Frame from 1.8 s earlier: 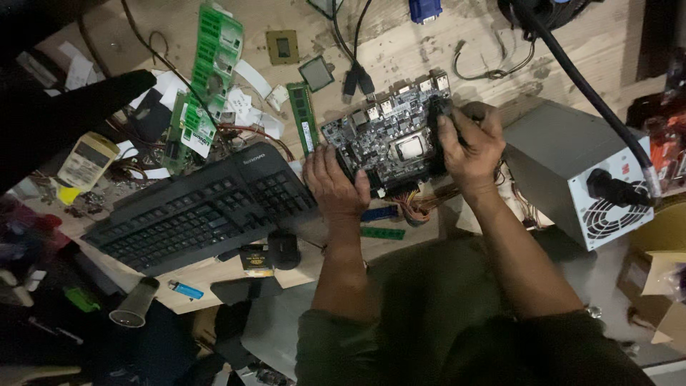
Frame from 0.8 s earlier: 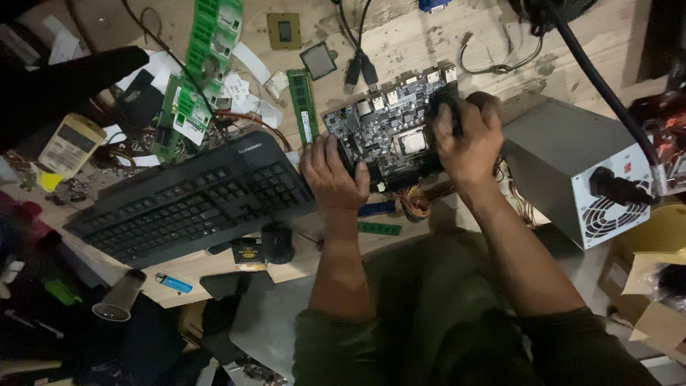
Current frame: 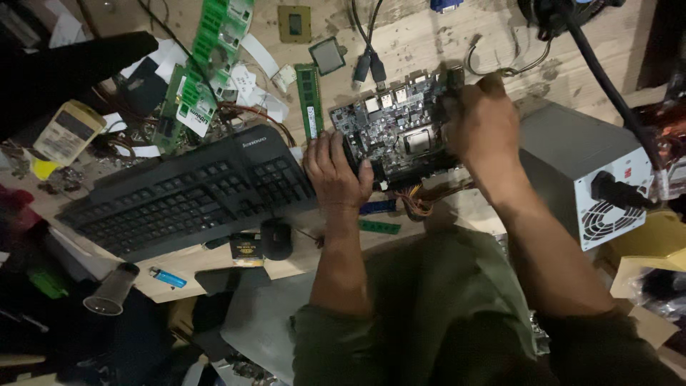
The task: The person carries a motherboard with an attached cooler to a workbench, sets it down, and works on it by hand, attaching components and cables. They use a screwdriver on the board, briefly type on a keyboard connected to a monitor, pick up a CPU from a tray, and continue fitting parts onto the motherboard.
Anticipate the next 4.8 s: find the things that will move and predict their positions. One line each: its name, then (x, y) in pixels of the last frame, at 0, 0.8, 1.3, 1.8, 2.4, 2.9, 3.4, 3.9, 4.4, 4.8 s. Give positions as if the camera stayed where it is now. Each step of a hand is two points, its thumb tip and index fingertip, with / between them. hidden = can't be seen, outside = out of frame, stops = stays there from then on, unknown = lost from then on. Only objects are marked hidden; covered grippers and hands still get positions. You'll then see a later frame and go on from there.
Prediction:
black motherboard: (399, 131) (413, 134) (415, 137) (412, 124) (409, 110) (410, 113) (410, 112) (405, 114) (415, 116) (417, 120)
blue VGA cable plug: (446, 4) (434, 45) (434, 60) (429, 41) (422, 26) (424, 31) (422, 38) hidden hidden hidden
pair of black USB cables: (370, 68) (370, 68) (370, 68) (370, 68) (370, 68) (370, 68) (370, 68) (358, 39) (372, 47) (384, 53)
left hand: (363, 159)/(336, 133) (371, 158)/(348, 133) (372, 157)/(352, 131) (370, 142)/(345, 114) (399, 171)/(395, 140) (389, 165)/(388, 140) (387, 165)/(390, 135) (397, 165)/(396, 136) (399, 181)/(402, 138) (402, 183)/(405, 143)
right hand: (449, 102)/(459, 96) (428, 39)/(428, 25) (441, 55)/(440, 42) (437, 31)/(435, 9) (427, 19)/(418, 2) (432, 29)/(425, 6) (436, 33)/(426, 12) (354, 30)/outside (376, 47)/(370, 14) (401, 46)/(391, 31)

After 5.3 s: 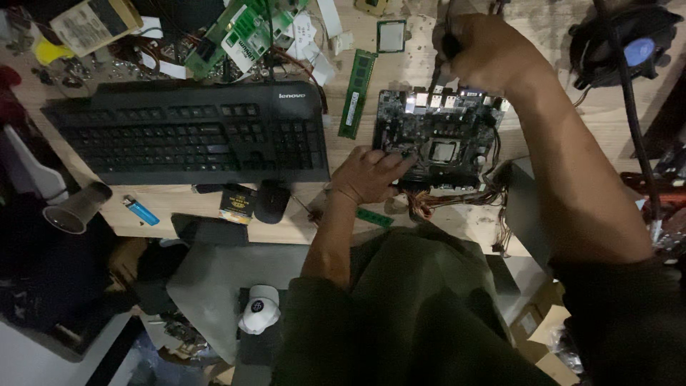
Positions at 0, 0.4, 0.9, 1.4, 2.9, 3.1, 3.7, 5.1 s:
black motherboard: (435, 140) (435, 140) (437, 142) (434, 142) (434, 145) (431, 141) (427, 155) (427, 155)
pair of black USB cables: (439, 71) (440, 71) (439, 74) (442, 70) (441, 81) (444, 87) hidden (432, 107)
green RAM stick with white label: (357, 94) (357, 94) (357, 94) (357, 94) (357, 94) (357, 94) (357, 94) (358, 77)
left hand: (400, 192)/(415, 158) (400, 192)/(416, 159) (400, 193)/(416, 160) (399, 193)/(416, 158) (398, 193)/(415, 159) (395, 195)/(409, 154) (385, 171)/(392, 138) (362, 104)/(364, 93)
right hand: (448, 70)/(446, 51) (443, 75)/(452, 62) (448, 76)/(450, 63) (438, 72)/(440, 59) (454, 83)/(452, 66) (461, 65)/(475, 46) (464, 247)/(464, 233) (428, 241)/(426, 224)

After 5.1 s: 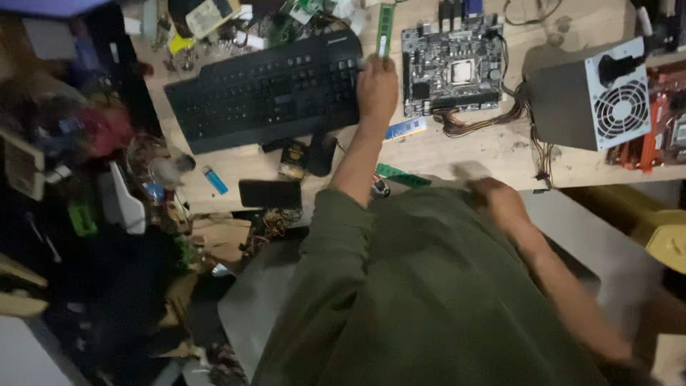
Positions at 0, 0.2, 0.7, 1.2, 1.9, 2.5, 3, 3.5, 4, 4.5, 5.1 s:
green RAM stick with white label: (384, 34) (384, 44) (384, 55) (308, 67) (306, 126) (386, 169) (467, 218) (456, 159) (467, 110) stops
blue RAM stick: (405, 129) (400, 134) (394, 182) (420, 202) outside hidden hidden hidden hidden hidden hidden
green RAM stick with black chips: (402, 176) (402, 176) (386, 183) (425, 200) outside hidden hidden hidden hidden hidden hidden
left hand: (389, 64)/(389, 56) (383, 70)/(384, 65) (376, 78)/(368, 52) (318, 70)/(321, 73) (317, 127)/(322, 129) (383, 177)/(383, 166) (433, 227)/(445, 214) (426, 163)/(436, 152) (427, 120)/(441, 110) (429, 116)/(444, 106) (425, 121)/(440, 110)
right hand: (469, 194)/(464, 181) (405, 169)/(393, 150) (404, 190)/(400, 174) (420, 219)/(431, 206) outside (485, 333)/(494, 331) (498, 230)/(510, 208) (498, 170)/(487, 161) (508, 118)/(504, 105) stops

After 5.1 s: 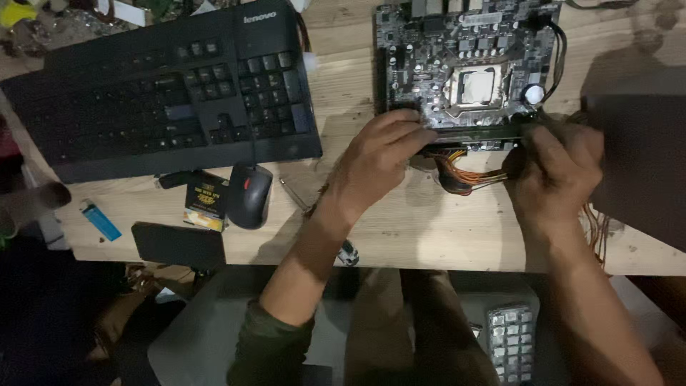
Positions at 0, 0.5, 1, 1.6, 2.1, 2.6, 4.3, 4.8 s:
green RAM stick with white label: (477, 134) (479, 136) (497, 137) (501, 138) (494, 132) (481, 128) (464, 128) (464, 128)
left hand: (408, 147)/(431, 133) (418, 150)/(432, 133) (421, 146)/(431, 133) (412, 148)/(425, 134) (408, 156)/(427, 133) (424, 148)/(437, 126) (320, 237)/(318, 222) (280, 204)/(228, 193)
right hand: (531, 146)/(526, 133) (531, 154)/(526, 132) (567, 146)/(574, 130) (547, 154)/(558, 132) (535, 154)/(547, 124) (522, 152)/(531, 119) outside unknown

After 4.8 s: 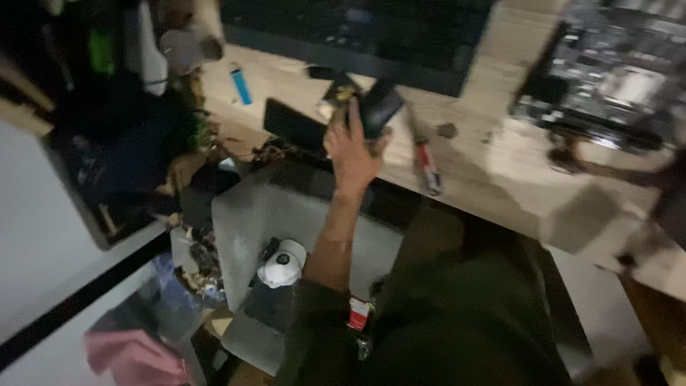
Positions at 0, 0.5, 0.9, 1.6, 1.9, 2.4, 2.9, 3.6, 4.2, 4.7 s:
black smartphone: (297, 127) (295, 131) (363, 230) (452, 166) (430, 196) (433, 160) (435, 172) stops
red and white screwdriver: (427, 164) (427, 164) (443, 164) (491, 203) (517, 191) (526, 234) (535, 214) (537, 206) (539, 209) (502, 207)
left hand: (381, 134)/(343, 107) (310, 116)/(293, 117) (376, 248)/(369, 212) (433, 167)/(440, 141) (411, 201)/(408, 190) (420, 168)/(409, 175) (520, 130)/(525, 119) (515, 134)/(521, 121) (504, 134)/(508, 123) (483, 136)/(486, 125)

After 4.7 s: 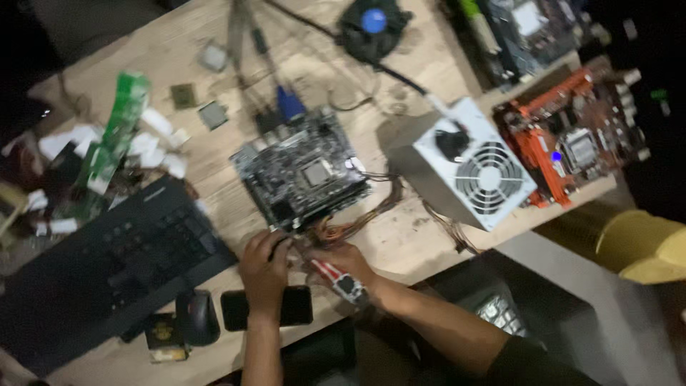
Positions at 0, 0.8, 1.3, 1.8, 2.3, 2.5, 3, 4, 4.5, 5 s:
red and white screwdriver: (333, 276) (352, 273) (355, 247) stops
cooler fan wire with small connector: (357, 103) (357, 103) (357, 103) (381, 87) (385, 110) (371, 115) (373, 115) (387, 129) (380, 131) (371, 112)
left hand: (286, 242)/(280, 235) (282, 241)/(274, 235) (289, 235)/(279, 229) (338, 159)/(348, 131) (348, 159)/(332, 144) (335, 162)/(328, 142) (332, 161)/(323, 115) (352, 161)/(358, 154) (318, 162)/(309, 144) (270, 204)/(248, 185)
right hand: (312, 273)/(306, 252) (364, 282)/(371, 265) (350, 149)/(354, 143) (348, 123)/(336, 99) (358, 138)/(352, 122) (362, 135)/(361, 116) (360, 146)/(354, 129) (396, 177)/(396, 163) (384, 166)/(384, 153) (367, 143)/(359, 137)

